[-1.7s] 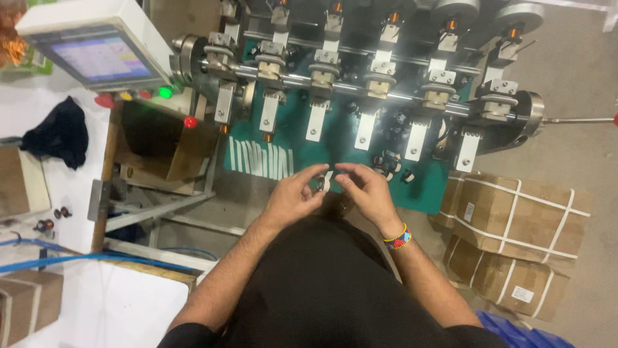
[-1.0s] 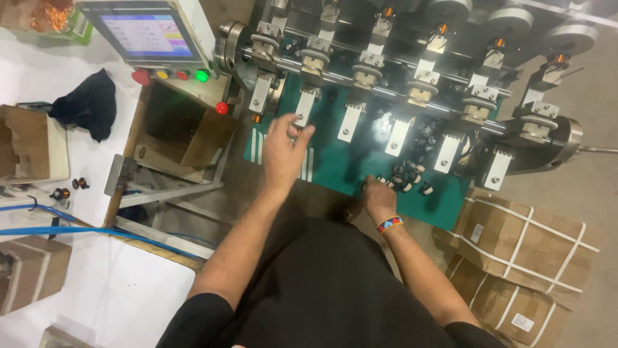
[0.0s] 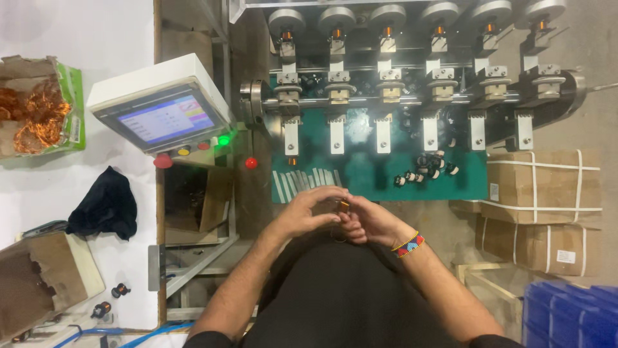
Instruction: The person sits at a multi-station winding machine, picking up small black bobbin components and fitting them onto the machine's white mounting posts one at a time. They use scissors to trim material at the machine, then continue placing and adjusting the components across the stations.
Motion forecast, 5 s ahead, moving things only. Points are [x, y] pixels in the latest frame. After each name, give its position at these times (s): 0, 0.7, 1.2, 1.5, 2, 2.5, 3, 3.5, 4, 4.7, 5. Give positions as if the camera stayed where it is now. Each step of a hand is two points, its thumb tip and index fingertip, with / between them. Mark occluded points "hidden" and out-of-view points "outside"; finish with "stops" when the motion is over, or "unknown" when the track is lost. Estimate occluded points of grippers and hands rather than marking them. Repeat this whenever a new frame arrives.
copper-wound black bobbin: [343, 206] [376, 186] [331, 193] [307, 209] [323, 194] [343, 196] [376, 188] [387, 202] [371, 200] [392, 177] [392, 177]
white tape strip: hidden [349, 180] [349, 180] [338, 186] [324, 191] [345, 196] [392, 183] [412, 202] hidden hidden hidden
left hand: [334, 216]/[342, 193] [376, 198]/[371, 180] [336, 202]/[326, 188] [311, 218]/[302, 203] [325, 205]/[322, 182] [337, 200]/[343, 188] [381, 201]/[377, 176] [399, 210]/[391, 188] [373, 200]/[371, 191] [265, 164]/[265, 162] [305, 180]/[308, 179]
right hand: [350, 195]/[351, 220] [395, 195]/[397, 194] [345, 210]/[337, 197] [329, 168]/[329, 161] [329, 199]/[329, 185] [361, 210]/[360, 209] [394, 184]/[386, 173] [403, 193]/[404, 190] [383, 207]/[378, 194] [344, 187]/[347, 174] [297, 159]/[290, 169]

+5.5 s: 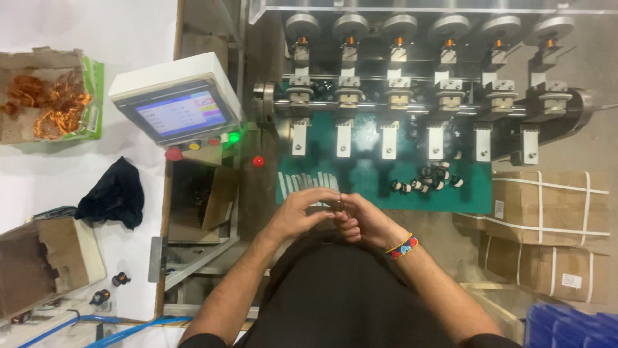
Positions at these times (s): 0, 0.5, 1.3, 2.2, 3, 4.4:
copper-wound black bobbin: [339, 204] [396, 192] [312, 213] [331, 193] [407, 202] hidden
white tape strip: [335, 183] [335, 183] [336, 192] [334, 199] [390, 205] hidden
left hand: [333, 216]/[340, 197] [375, 204]/[375, 186] [311, 222]/[305, 206] [329, 200]/[333, 184] [379, 202]/[385, 196] [430, 141]/[434, 121]
right hand: [344, 196]/[347, 218] [398, 201]/[399, 200] [327, 174]/[328, 170] [350, 226]/[347, 230] [403, 198]/[404, 191] [443, 256]/[446, 250]

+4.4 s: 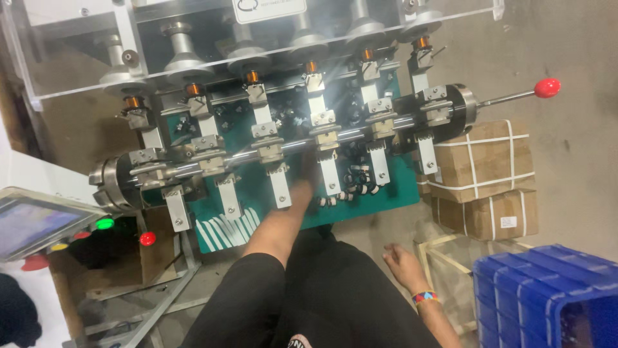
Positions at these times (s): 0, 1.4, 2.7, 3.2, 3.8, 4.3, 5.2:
handful of empty black bobbins: hidden [300, 223] [354, 226] [353, 227] [351, 234] [330, 231] [294, 230]
empty black bobbin: hidden hidden [391, 209] [419, 176] [426, 175] stops
empty black bobbin: hidden hidden hidden hidden [379, 197] [376, 184] [383, 188]
left hand: [338, 150]/[335, 131] [300, 195]/[323, 204] [361, 200]/[368, 209] [358, 211]/[357, 207] [356, 215]/[357, 207] [337, 212]/[336, 203] [306, 229]/[296, 216]
right hand: [382, 252]/[385, 243] [339, 224]/[339, 213] [373, 208]/[372, 192] [403, 169]/[397, 168] [366, 191]/[361, 183] [366, 180]/[355, 179] [334, 189]/[329, 186]

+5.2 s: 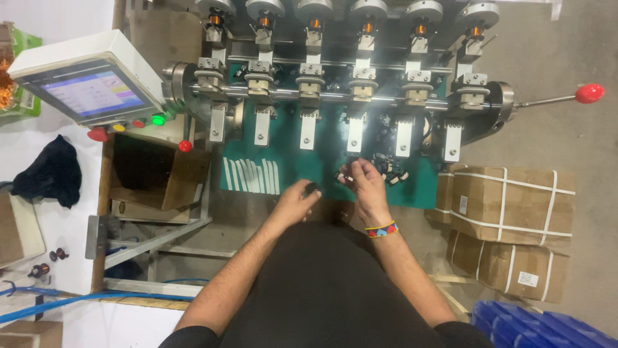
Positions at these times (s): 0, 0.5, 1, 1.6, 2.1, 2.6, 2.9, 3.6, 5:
handful of empty black bobbins: [308, 193] [302, 201] [277, 196] [270, 193] hidden hidden hidden hidden hidden
empty black bobbin: hidden [318, 187] [323, 160] [346, 158] stops
empty black bobbin: hidden hidden hidden [269, 177] [268, 155] [259, 154] stops
empty black bobbin: hidden hidden hidden hidden [237, 192] [224, 169] [226, 153] hidden hidden
left hand: [319, 194]/[314, 183] [307, 179]/[312, 171] [288, 189]/[291, 180] [273, 171]/[280, 167] [252, 194]/[260, 186] [233, 175]/[234, 158] [206, 152]/[204, 137] [231, 95]/[253, 105] [193, 88]/[194, 86]
right hand: [356, 163]/[352, 161] [336, 178]/[328, 173] [316, 160]/[312, 161] [277, 186]/[279, 174] [284, 153]/[278, 156] [247, 176]/[244, 171] [241, 157]/[239, 156] [235, 161]/[233, 164] [330, 190]/[324, 192]

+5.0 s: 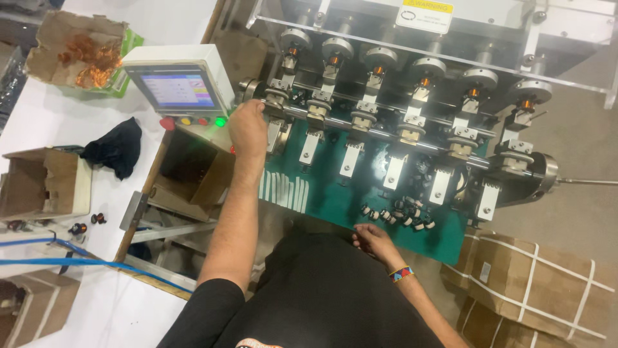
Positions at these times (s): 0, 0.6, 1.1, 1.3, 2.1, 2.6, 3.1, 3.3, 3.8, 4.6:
bunch of white-taped black bobbins: [403, 214] [403, 214] [403, 214] [403, 214] [397, 216] [405, 217] [407, 215] [405, 213] [399, 206] [176, 327]
left hand: [260, 103]/[261, 102] [116, 92]/[115, 91] [50, 86]/[48, 90] [163, 148]/[159, 153] [394, 236]/[386, 188] [387, 237]/[392, 189] [384, 232]/[402, 190] [385, 229]/[402, 189] [394, 213]/[403, 191] [207, 326]/[180, 305]
right hand: [356, 222]/[350, 223] [345, 227]/[339, 231] [334, 238]/[331, 236] [343, 239]/[342, 239] [398, 234]/[403, 198] [409, 221]/[434, 194] [396, 236]/[405, 201] [398, 232]/[409, 197] [392, 216]/[407, 188] [196, 325]/[172, 305]

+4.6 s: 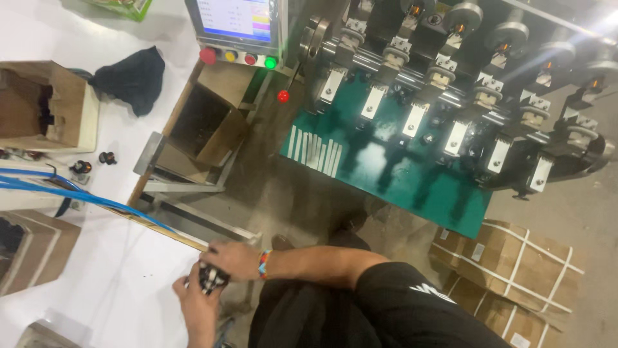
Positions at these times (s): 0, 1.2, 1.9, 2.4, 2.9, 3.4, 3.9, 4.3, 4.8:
bunch of white-taped black bobbins: [211, 276] hidden hidden hidden hidden [173, 261] [173, 261] hidden hidden
long metal lever with red knob: hidden [615, 176] [593, 189] [576, 198] outside outside outside outside outside
short lever with red ball knob: [283, 96] [276, 90] [275, 96] [283, 95] [279, 99] [296, 89] hidden hidden hidden
left hand: [223, 283]/[195, 259] [287, 74]/[293, 83] [284, 79]/[285, 103] [254, 56]/[277, 60] [255, 70]/[277, 77] [339, 74]/[351, 46] [311, 45]/[318, 34] [331, 47]/[331, 41] [336, 77]/[346, 71]
right hand: [219, 278]/[195, 256] [608, 148]/[595, 161] unknown

